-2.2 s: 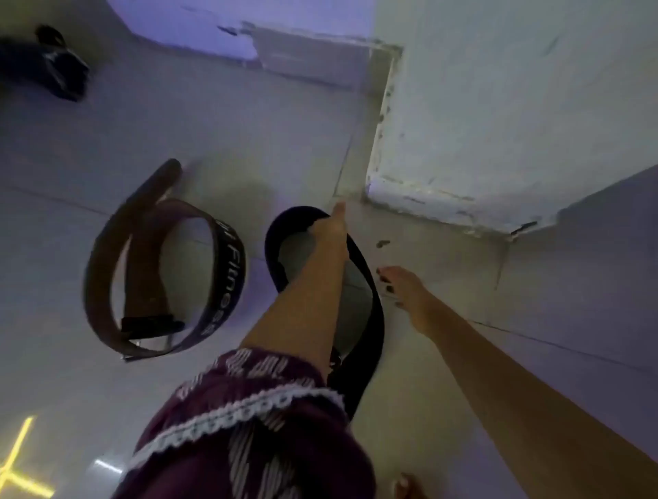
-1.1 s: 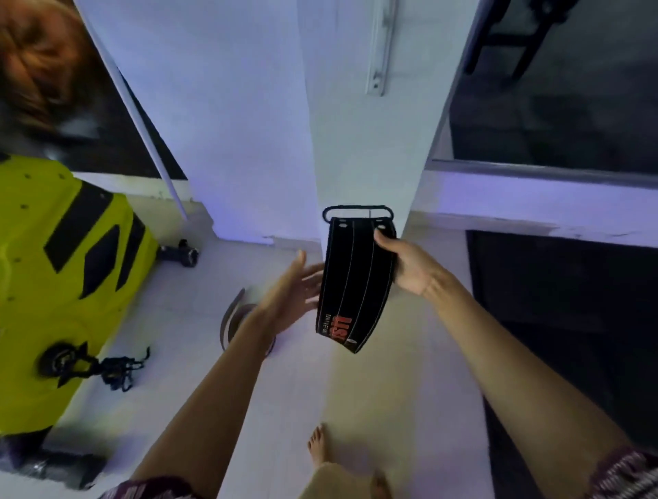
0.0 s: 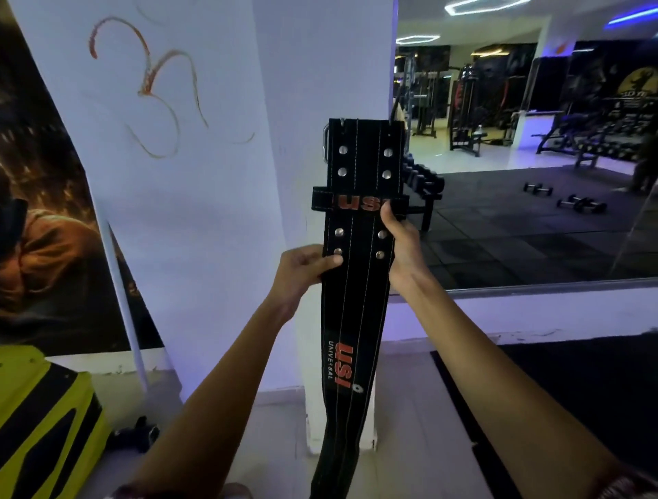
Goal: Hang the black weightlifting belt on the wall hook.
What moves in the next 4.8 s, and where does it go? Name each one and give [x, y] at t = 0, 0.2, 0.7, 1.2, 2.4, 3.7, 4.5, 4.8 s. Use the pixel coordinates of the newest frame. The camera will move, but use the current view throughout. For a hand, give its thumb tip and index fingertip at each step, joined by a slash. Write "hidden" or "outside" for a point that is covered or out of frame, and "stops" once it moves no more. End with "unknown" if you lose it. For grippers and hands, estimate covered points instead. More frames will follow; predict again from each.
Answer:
black USI weightlifting belt: [353, 319] [359, 305] [351, 311] [350, 319] [359, 325] [349, 348] [323, 266] [328, 135]
left hand: [341, 264]/[343, 261] [343, 350]/[346, 343] [335, 186]/[334, 190] [340, 190]/[340, 189] [330, 214]/[339, 215] [306, 190]/[319, 190] [276, 94]/[298, 126] outside
right hand: [373, 199]/[364, 212] [385, 182]/[375, 199] [364, 283]/[365, 289] [363, 354]/[361, 346] [359, 209]/[359, 213] [360, 180]/[340, 188] [357, 88]/[336, 124] outside

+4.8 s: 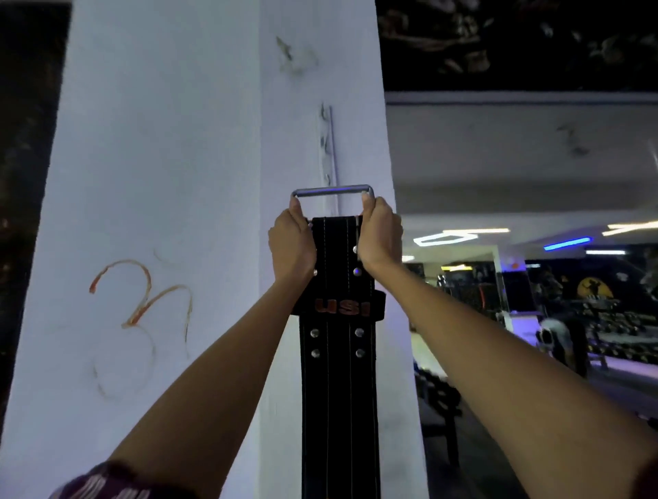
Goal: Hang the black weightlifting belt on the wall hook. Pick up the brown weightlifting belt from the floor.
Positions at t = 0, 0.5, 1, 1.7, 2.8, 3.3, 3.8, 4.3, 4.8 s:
black USI weightlifting belt: [339, 401] [341, 309] [337, 309] [297, 420] [364, 430] stops
left hand: [288, 199]/[307, 227] [304, 188]/[311, 208] [314, 194]/[308, 205] [316, 407]/[323, 430] unknown
right hand: [370, 189]/[362, 216] [357, 185]/[349, 203] [340, 185]/[368, 202] [364, 399]/[358, 396] outside outside unknown

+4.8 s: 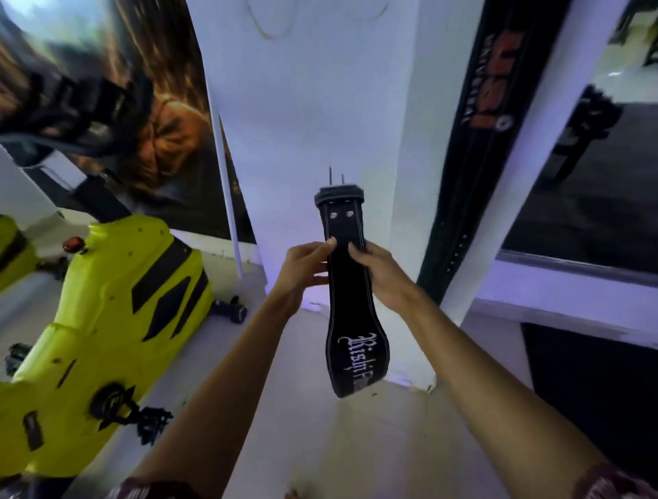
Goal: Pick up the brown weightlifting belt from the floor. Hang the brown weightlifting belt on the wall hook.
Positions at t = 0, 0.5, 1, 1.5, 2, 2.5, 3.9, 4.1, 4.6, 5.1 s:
brown Rishi Fitness weightlifting belt: [355, 324] [452, 386] [459, 355] [505, 320] [531, 329] [522, 354] [566, 334] [568, 331] [579, 315] [589, 290]
left hand: [337, 247]/[344, 251] [427, 200]/[431, 206] [500, 204]/[496, 214] [545, 136]/[551, 111] [577, 127]/[578, 104] [568, 145]/[575, 116] [580, 132]/[597, 132] [597, 151]/[595, 168] outside/[648, 49] outside
right hand: [346, 249]/[335, 247] [453, 182]/[443, 175] [585, 81]/[578, 74] [595, 58]/[588, 39] [566, 175]/[573, 176] [649, 86]/[595, 94] outside/[597, 88] outside/[626, 80] outside/[629, 42] outside/[615, 7]

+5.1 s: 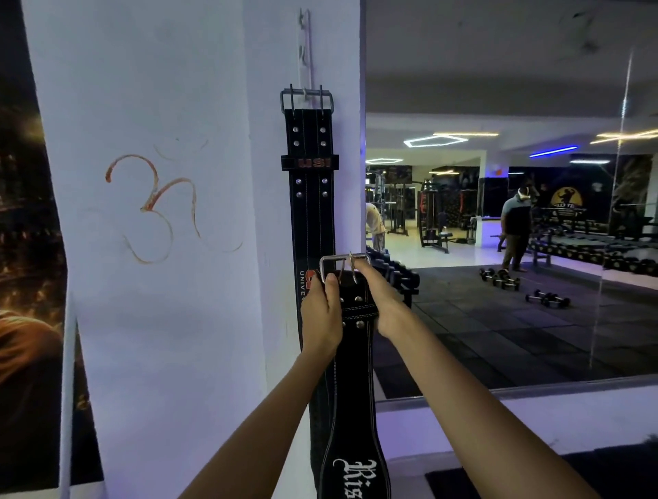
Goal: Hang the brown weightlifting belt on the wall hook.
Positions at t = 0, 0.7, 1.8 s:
brown Rishi Fitness weightlifting belt: [353, 432] [309, 253] [313, 159]
left hand: [329, 274]/[344, 276] [285, 128]/[296, 147] [303, 54]/[291, 63]
right hand: [342, 260]/[333, 279] [324, 127]/[314, 150] [306, 54]/[312, 68]

